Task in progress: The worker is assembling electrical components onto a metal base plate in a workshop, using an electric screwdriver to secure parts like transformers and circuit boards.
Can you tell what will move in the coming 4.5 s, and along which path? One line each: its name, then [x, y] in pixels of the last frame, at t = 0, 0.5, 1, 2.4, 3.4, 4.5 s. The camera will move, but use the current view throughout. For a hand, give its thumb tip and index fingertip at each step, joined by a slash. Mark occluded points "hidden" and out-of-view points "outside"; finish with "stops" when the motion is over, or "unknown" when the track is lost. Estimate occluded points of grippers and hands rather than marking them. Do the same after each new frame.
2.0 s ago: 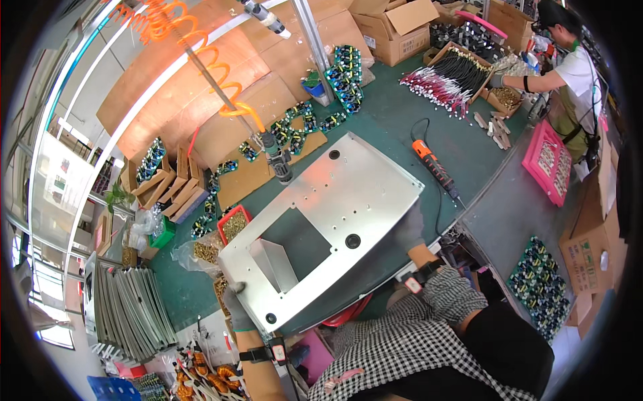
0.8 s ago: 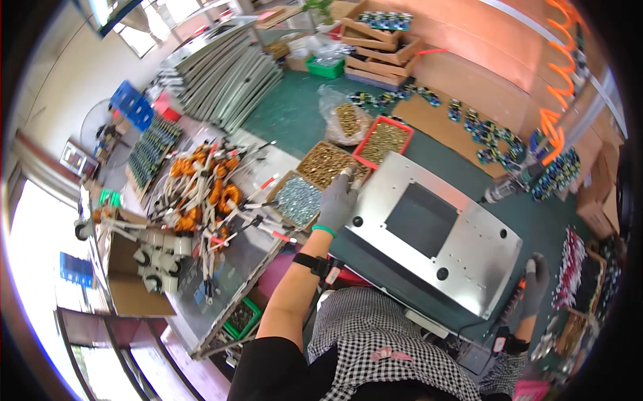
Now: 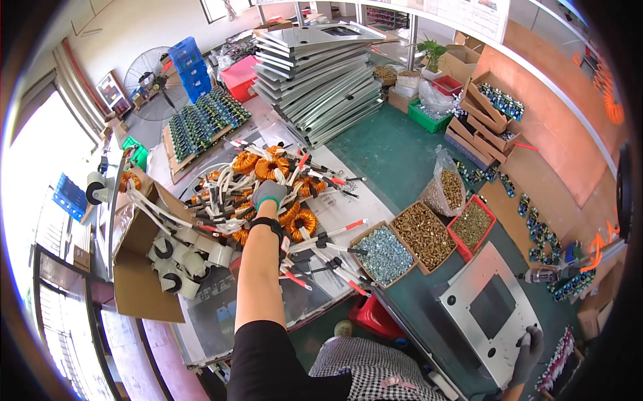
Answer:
copper toroidal coil with white leads: [271, 168] [265, 142] [399, 338] outside [488, 319] [492, 316]
pneumatic screwdriver with orange hose: [548, 274] [548, 274] [548, 274] [548, 274] [548, 277] [589, 324]
left hand: [284, 189]/[275, 191] [269, 184]/[257, 185] [365, 367]/[364, 361] outside [419, 315]/[420, 309] [460, 217]/[463, 221]
right hand: [527, 336]/[527, 330] [475, 315]/[474, 305] [415, 355]/[408, 306] [394, 394]/[382, 390] [531, 282]/[536, 264] [572, 344]/[591, 314]

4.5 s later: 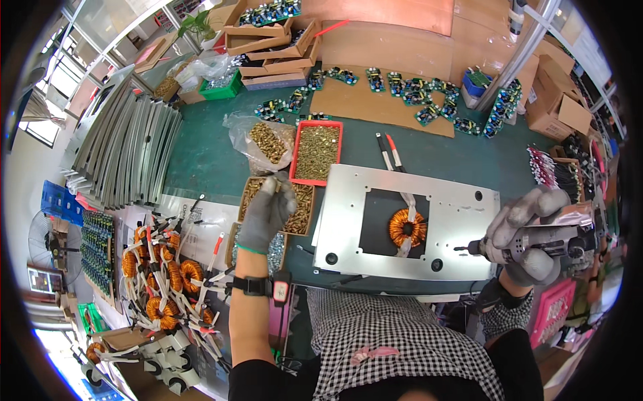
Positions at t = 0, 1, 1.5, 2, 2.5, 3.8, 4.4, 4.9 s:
silver metal base plate: [412, 223] [412, 223] [412, 223] [412, 223] [410, 226] [406, 226] [392, 226] [389, 224]
copper toroidal coil with white leads: [407, 229] [407, 229] [407, 229] [407, 229] [392, 225] hidden hidden hidden
pneumatic screwdriver with orange hose: [543, 244] [591, 196] [548, 217] [548, 219] [542, 224] [543, 225] [540, 225] [525, 229]
brass screw: hidden [491, 231] [488, 231] [485, 230] [478, 237] hidden hidden hidden
left hand: [269, 180]/[282, 176] [489, 221]/[487, 239] [473, 239]/[480, 228] [391, 277]/[386, 264] [352, 243]/[360, 237] [419, 285]/[428, 284] [423, 267]/[427, 267] [425, 271]/[426, 269]
right hand: [528, 264]/[544, 200] [556, 226]/[568, 190] [501, 232]/[513, 207] [509, 231]/[523, 207] [508, 236]/[519, 208] [492, 235]/[508, 208] [491, 234]/[502, 210] [473, 248]/[484, 222]

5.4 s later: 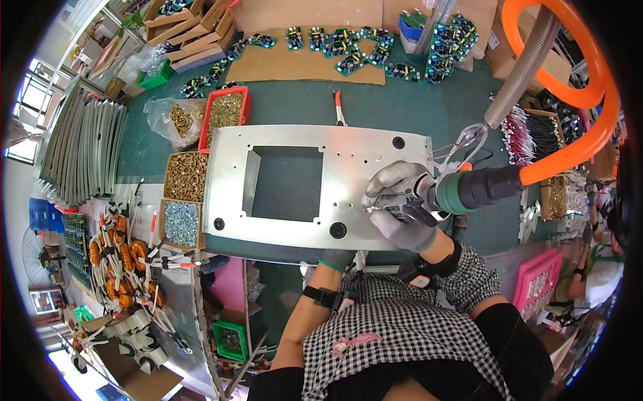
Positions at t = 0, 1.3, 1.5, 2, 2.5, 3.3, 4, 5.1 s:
pneumatic screwdriver with orange hose: [427, 198] [535, 159] [520, 149] [487, 145] [441, 147] [454, 141] [432, 136] [423, 127]
brass screw: hidden hidden hidden [380, 183] [371, 171] [381, 156] [369, 155] [360, 162]
left hand: [367, 226]/[368, 223] [404, 197]/[404, 184] [394, 199]/[394, 184] [377, 190]/[372, 166] [365, 189]/[361, 162] [353, 180]/[355, 179] [360, 186]/[373, 189] [192, 218]/[189, 213]
right hand: [370, 217]/[378, 187] [490, 176]/[504, 117] [469, 176]/[486, 112] [423, 169]/[438, 110] [383, 162]/[394, 122] [394, 152]/[407, 117] [377, 147]/[391, 116] [406, 125]/[409, 94]

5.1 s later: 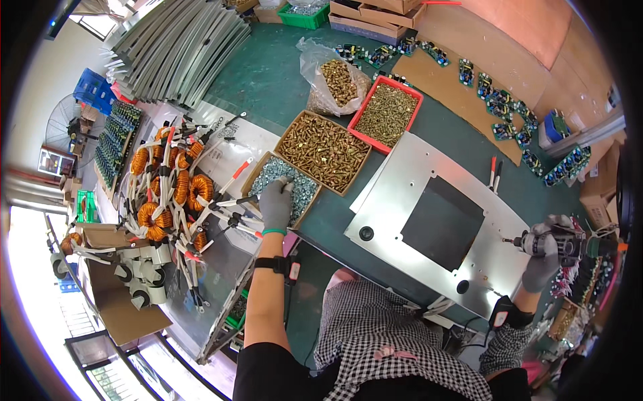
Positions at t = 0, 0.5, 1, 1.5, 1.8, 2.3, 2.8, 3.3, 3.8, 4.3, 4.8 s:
silver metal base plate: [452, 229] [452, 229] [452, 229] [462, 240] [471, 238] [458, 242] [459, 241] [458, 235] [454, 235] [470, 240] [466, 242]
pneumatic screwdriver with orange hose: [558, 245] [562, 251] [569, 255] [568, 259] [566, 259] [562, 268] [566, 264] [561, 261] [566, 265] [547, 316] [542, 315]
brass screw: [479, 277] [479, 277] [479, 277] [479, 280] [485, 277] [475, 284] [475, 285] [480, 283] [476, 286] [496, 276] [485, 279]
brass screw: [504, 240] [509, 241] [516, 236] [522, 231] [507, 238] [502, 240] [503, 242] [504, 239] [494, 248] [495, 244] [490, 234]
left hand: [290, 186]/[287, 178] [305, 221]/[302, 221] [433, 230]/[428, 227] [486, 219]/[491, 215] [487, 212]/[494, 213] [484, 216]/[489, 218] [485, 227]/[489, 222] [480, 242]/[484, 234] [409, 238]/[411, 228] [451, 277]/[453, 272] [452, 286]/[456, 277]
right hand: [551, 237]/[561, 214] [550, 243]/[562, 223] [546, 247]/[560, 225] [545, 256]/[561, 227] [543, 260]/[560, 235] [535, 263]/[556, 242] [540, 260]/[558, 238] [541, 263]/[562, 236] [554, 273]/[575, 238] [525, 309]/[545, 286] [511, 300]/[531, 283]

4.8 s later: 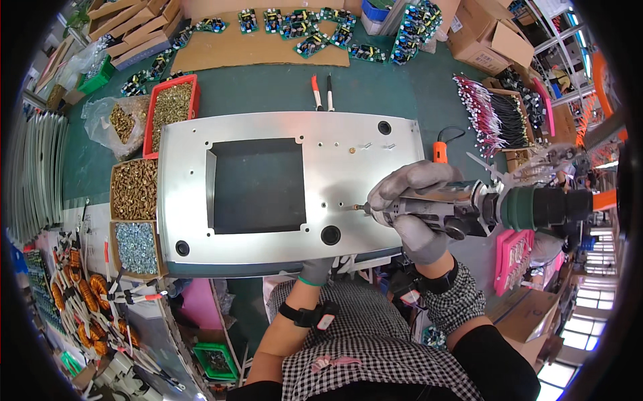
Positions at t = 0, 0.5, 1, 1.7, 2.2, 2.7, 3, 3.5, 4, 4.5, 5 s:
pneumatic screwdriver with orange hose: [467, 209] [466, 204] [462, 208] [450, 184] [433, 119] [449, 187] [402, 190] [418, 212] [518, 217] [522, 194] [485, 188]
white caster wheel: hidden hidden hidden hidden hidden hidden outside [143, 385] [318, 230] [358, 179] [340, 166]
brass screw: [357, 208] [362, 220] [356, 217] hidden hidden hidden hidden hidden hidden hidden hidden
left hand: [347, 229]/[346, 218] [331, 227]/[329, 218] [352, 233]/[354, 227] [296, 248]/[301, 242] [167, 399]/[166, 397] outside/[141, 394] outside [172, 399]/[136, 392] [298, 269]/[301, 171] [366, 211]/[358, 140] [237, 130]/[232, 92]
right hand: [393, 220]/[413, 179] [390, 213]/[411, 170] [393, 226]/[413, 179] [419, 190]/[422, 143] [426, 124]/[417, 88] [442, 187]/[424, 150] [400, 181]/[376, 171] [426, 216]/[411, 139] [488, 242]/[493, 190] [486, 229]/[489, 180] [461, 222]/[460, 147]

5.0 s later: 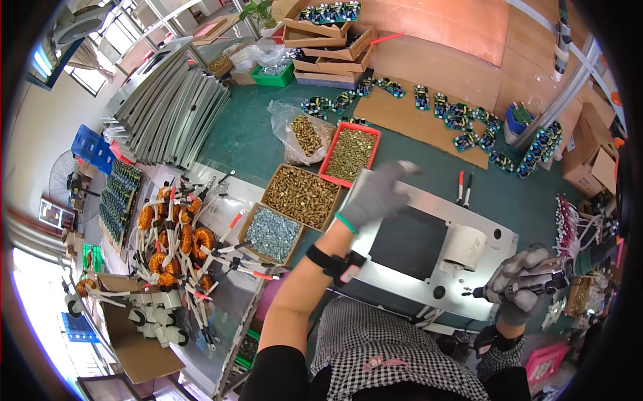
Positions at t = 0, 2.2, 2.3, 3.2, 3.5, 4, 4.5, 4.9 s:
pneumatic screwdriver with orange hose: [532, 281] [568, 241] [568, 238] [535, 240] [524, 246] [508, 224] [508, 216] [548, 240]
white caster wheel: [464, 248] [464, 248] [463, 247] [466, 249] [467, 249] [471, 246] [479, 246] [489, 241]
left hand: [414, 199]/[416, 170] [445, 259]/[444, 216] [443, 269]/[447, 220] [440, 287]/[450, 236] [436, 283]/[448, 237] [427, 272]/[445, 230] [432, 270]/[447, 228] [419, 234]/[426, 237]
right hand: [516, 295]/[529, 258] [540, 241]/[556, 213] [540, 238]/[556, 212] [498, 236]/[514, 209] [485, 236]/[501, 213] [480, 221]/[494, 198] [482, 216]/[497, 195] [503, 239]/[533, 207]

